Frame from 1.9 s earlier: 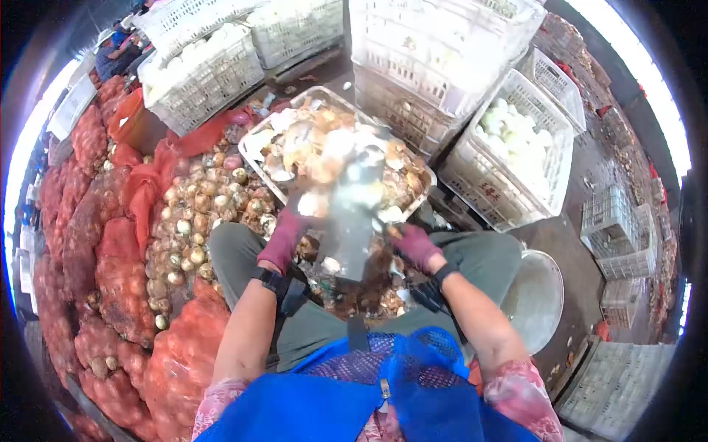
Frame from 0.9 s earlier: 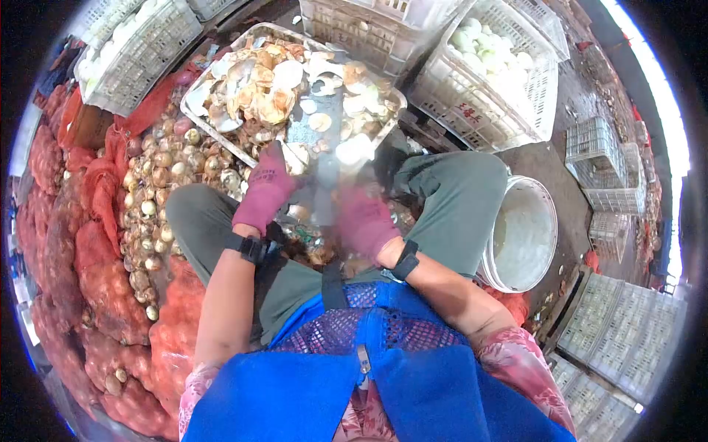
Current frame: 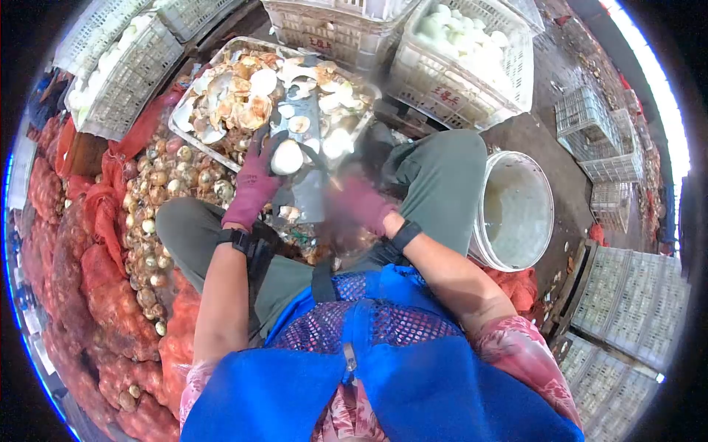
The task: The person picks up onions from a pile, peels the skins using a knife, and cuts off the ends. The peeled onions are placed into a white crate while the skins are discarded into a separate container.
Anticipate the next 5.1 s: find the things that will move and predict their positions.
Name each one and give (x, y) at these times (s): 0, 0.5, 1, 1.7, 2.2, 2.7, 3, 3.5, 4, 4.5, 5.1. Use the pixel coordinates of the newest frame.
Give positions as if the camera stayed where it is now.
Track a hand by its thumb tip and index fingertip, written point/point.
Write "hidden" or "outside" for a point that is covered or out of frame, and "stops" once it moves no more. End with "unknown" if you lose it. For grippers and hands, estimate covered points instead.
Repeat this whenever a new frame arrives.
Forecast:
onion: (287, 158) (278, 169) (286, 167) (281, 166) (269, 167) (270, 157) (279, 161) (278, 170) stops
wooden-handled knife: (323, 169) (314, 173) (305, 178) (303, 181) (321, 168) (340, 155) (324, 175) (322, 185) (335, 170) (334, 168) (319, 185)
left hand: (285, 175)/(276, 131) (285, 186)/(266, 150) (278, 189)/(265, 145) (274, 189)/(263, 148) (275, 182)/(250, 152) (255, 156)/(257, 149) (283, 173)/(253, 152) (278, 169)/(251, 155) (278, 172)/(255, 159) (274, 168)/(256, 155) (271, 172)/(257, 160)
right hand: (328, 196)/(337, 183) (338, 208)/(345, 190) (328, 215)/(338, 199) (323, 211)/(328, 196) (332, 224)/(337, 205) (340, 178)/(351, 168) (328, 199)/(342, 184) (330, 211)/(345, 194) (337, 196)/(353, 176) (336, 197)/(349, 176) (324, 218)/(335, 203)

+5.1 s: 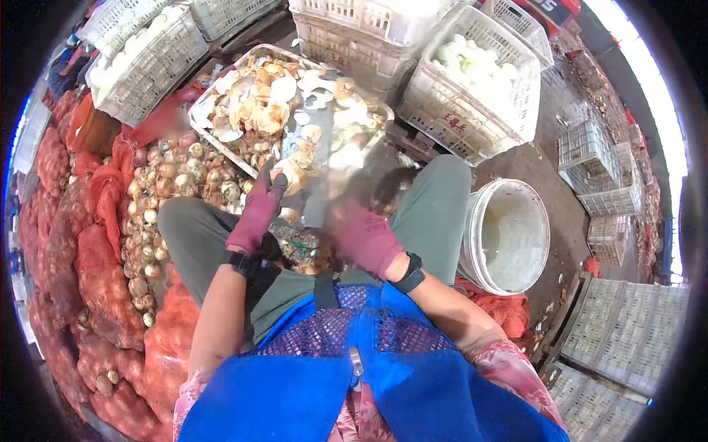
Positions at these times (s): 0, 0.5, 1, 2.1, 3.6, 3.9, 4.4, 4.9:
wooden-handled knife: (329, 193) (327, 192) (328, 192) (319, 179) (317, 181) (314, 177) (319, 180) (322, 198)
left hand: (284, 176)/(270, 163) (290, 178)/(271, 159) (269, 161)/(265, 161) (282, 159)/(268, 156) (280, 161)/(273, 157) (275, 164)/(276, 157) stops
right hand: (330, 225)/(341, 212) (325, 220)/(337, 212) (332, 231)/(341, 213) (320, 205)/(329, 192) (344, 212)/(339, 184) (337, 206)/(333, 180) (341, 208)/(342, 189) (342, 240)/(325, 213)

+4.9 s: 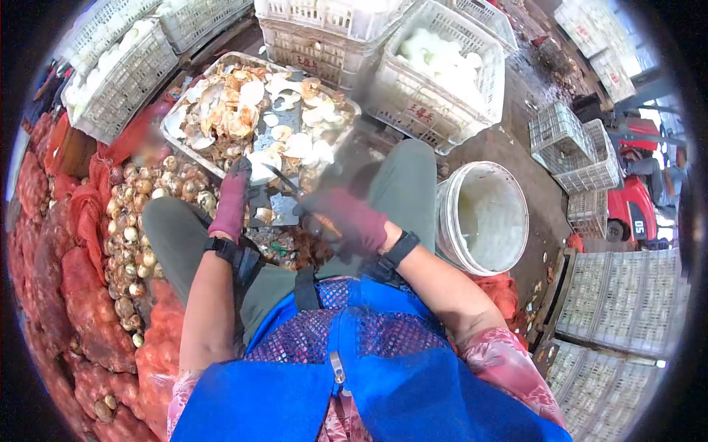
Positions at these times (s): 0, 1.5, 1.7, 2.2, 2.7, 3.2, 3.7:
onion: (262, 167) (260, 125) (293, 115) (301, 98) (459, 33) (475, 54) (475, 54)
wooden-handled knife: (294, 191) (291, 162) (310, 158) (326, 140) (459, 70) (462, 113) (419, 51)
left hand: (244, 164)/(249, 159) (224, 152)/(228, 144) (237, 139)/(230, 124) (248, 150)/(252, 142) (267, 160)/(261, 152) (268, 162)/(261, 154) (307, 84)/(270, 59)
right hand: (318, 230)/(299, 206) (305, 189)/(293, 202) (328, 175)/(318, 194) (325, 178)/(325, 171) (453, 96)/(463, 88) (464, 135)/(473, 128) (397, 48)/(393, 49)

